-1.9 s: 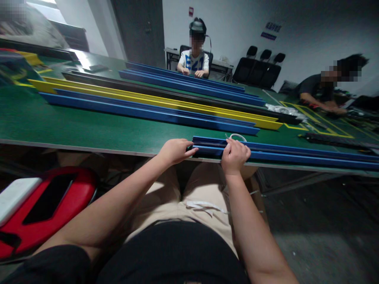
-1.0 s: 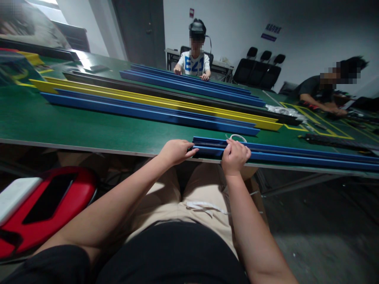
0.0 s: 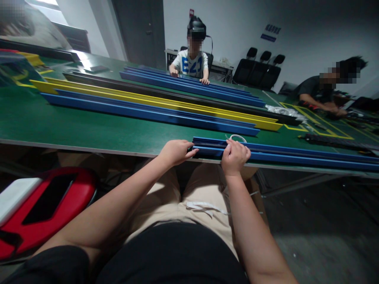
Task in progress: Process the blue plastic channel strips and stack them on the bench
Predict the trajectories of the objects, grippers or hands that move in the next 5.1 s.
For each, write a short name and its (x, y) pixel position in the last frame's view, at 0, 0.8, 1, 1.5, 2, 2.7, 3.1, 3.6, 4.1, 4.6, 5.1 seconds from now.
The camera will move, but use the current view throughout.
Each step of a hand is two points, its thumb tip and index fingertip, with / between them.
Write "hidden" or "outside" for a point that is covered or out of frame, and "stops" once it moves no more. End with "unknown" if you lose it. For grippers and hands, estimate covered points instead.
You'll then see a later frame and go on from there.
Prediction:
blue plastic channel strip: (284, 155) (284, 155) (284, 156) (286, 156) (289, 156) stops
left hand: (197, 150)/(193, 146) (197, 151)/(193, 146) (197, 150)/(193, 146) (192, 147)/(192, 146) (193, 143)/(198, 133) (194, 142)/(199, 137) (194, 142)/(196, 140) (194, 142)/(197, 140) (193, 143)/(196, 140) (194, 143)/(197, 140) (194, 143)/(201, 138)

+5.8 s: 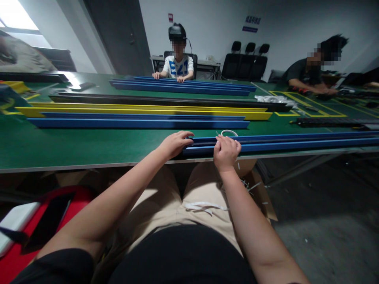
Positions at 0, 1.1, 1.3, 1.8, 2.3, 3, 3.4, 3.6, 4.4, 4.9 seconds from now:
blue plastic channel strip: (280, 144) (279, 143) (280, 144) (282, 145) (283, 144) (269, 145) (264, 145) (263, 146) (243, 148) (244, 148)
white tape backing strip: hidden (191, 140) (194, 138) (219, 128) (220, 145) (218, 140) (223, 140) (222, 141) (214, 146) (221, 142)
left hand: (187, 143)/(193, 144) (192, 140)/(188, 141) (197, 138)/(193, 140) (216, 140)/(208, 131) (207, 153)/(198, 141) (182, 152)/(176, 140) (218, 151)/(206, 141) (217, 152)/(205, 142) (184, 156)/(177, 142) (197, 157)/(193, 143)
right hand: (218, 143)/(216, 138) (194, 142)/(193, 142) (197, 142)/(195, 141) (221, 131)/(219, 129) (219, 148)/(220, 146) (222, 134)/(225, 141) (225, 134)/(222, 135) (220, 141)/(221, 141) (220, 148)/(219, 149) (224, 139)/(223, 143)

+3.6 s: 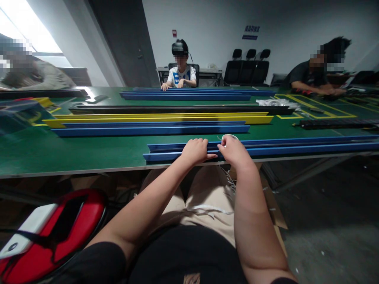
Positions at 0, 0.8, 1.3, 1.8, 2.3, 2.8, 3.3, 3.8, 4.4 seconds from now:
blue plastic channel strip: (262, 148) (242, 151) (243, 152) (238, 151) (227, 153) (209, 151) (212, 152) (210, 151) (202, 152)
white tape backing strip: (222, 144) (214, 150) (220, 145) (222, 149) (220, 150) (215, 149) (214, 148) (216, 145) (217, 146)
left hand: (217, 156)/(206, 146) (185, 159)/(179, 146) (198, 160)/(194, 148) (213, 161)/(206, 147) (205, 162)/(199, 146) (184, 159)/(181, 142) (188, 158)/(186, 143) (211, 158)/(204, 145) (206, 157)/(198, 144)

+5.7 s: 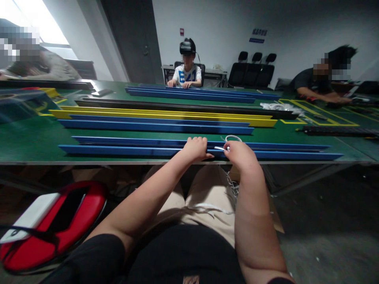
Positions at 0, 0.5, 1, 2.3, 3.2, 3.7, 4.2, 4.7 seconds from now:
blue plastic channel strip: (200, 151) (196, 151) (174, 150) (172, 150) (167, 150) (152, 149) stops
white tape backing strip: (221, 148) (230, 144) (222, 147) (220, 149) (224, 148) (216, 148) (223, 142) (227, 147)
left hand: (214, 157)/(205, 144) (216, 157)/(205, 145) (197, 157)/(190, 142) (215, 157)/(205, 145) (216, 158)/(207, 145) (189, 157)/(185, 141) (199, 157)/(192, 145) (221, 156)/(212, 146)
right hand: (225, 151)/(224, 150) (224, 145)/(228, 148) (222, 141)/(224, 145) (220, 147)/(222, 148) (227, 144)/(226, 145) (223, 150)/(223, 151) (233, 136)/(235, 142) (225, 142)/(226, 140)

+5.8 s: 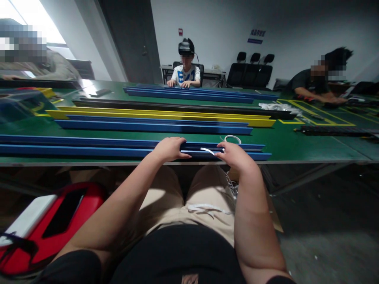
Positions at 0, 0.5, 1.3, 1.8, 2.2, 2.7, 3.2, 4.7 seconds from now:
blue plastic channel strip: (135, 149) (136, 149) (135, 149) (121, 149) (121, 149) (124, 149) (121, 148) (113, 147)
white tape backing strip: (211, 151) (214, 150) (225, 143) (220, 145) (223, 142) (223, 145) (220, 151) (223, 146)
left hand: (191, 157)/(186, 143) (207, 158)/(203, 147) (201, 158)/(196, 143) (188, 156)/(184, 141) (200, 157)/(193, 144) (211, 158)/(206, 144) (200, 159)/(196, 142) (189, 156)/(185, 141)
right hand: (215, 154)/(216, 148) (218, 152)/(215, 151) (218, 143)/(221, 140) (222, 144)/(221, 148) (221, 139)/(221, 144) (217, 148)/(221, 143) (218, 154)/(218, 153) (221, 146)/(222, 150)

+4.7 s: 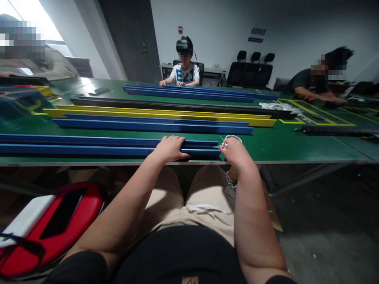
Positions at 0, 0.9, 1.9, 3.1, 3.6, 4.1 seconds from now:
blue plastic channel strip: (113, 147) (114, 147) (102, 146) (101, 146) (107, 146) (108, 146)
white tape backing strip: (224, 146) (225, 144) (227, 150) (235, 154) (271, 167) hidden
left hand: (190, 156)/(186, 141) (211, 155)/(202, 143) (192, 153)/(187, 138) stops
right hand: (222, 146)/(222, 150) (216, 143)/(223, 144) (217, 140)/(220, 140) (226, 148)/(236, 153) (265, 161)/(269, 161) unknown

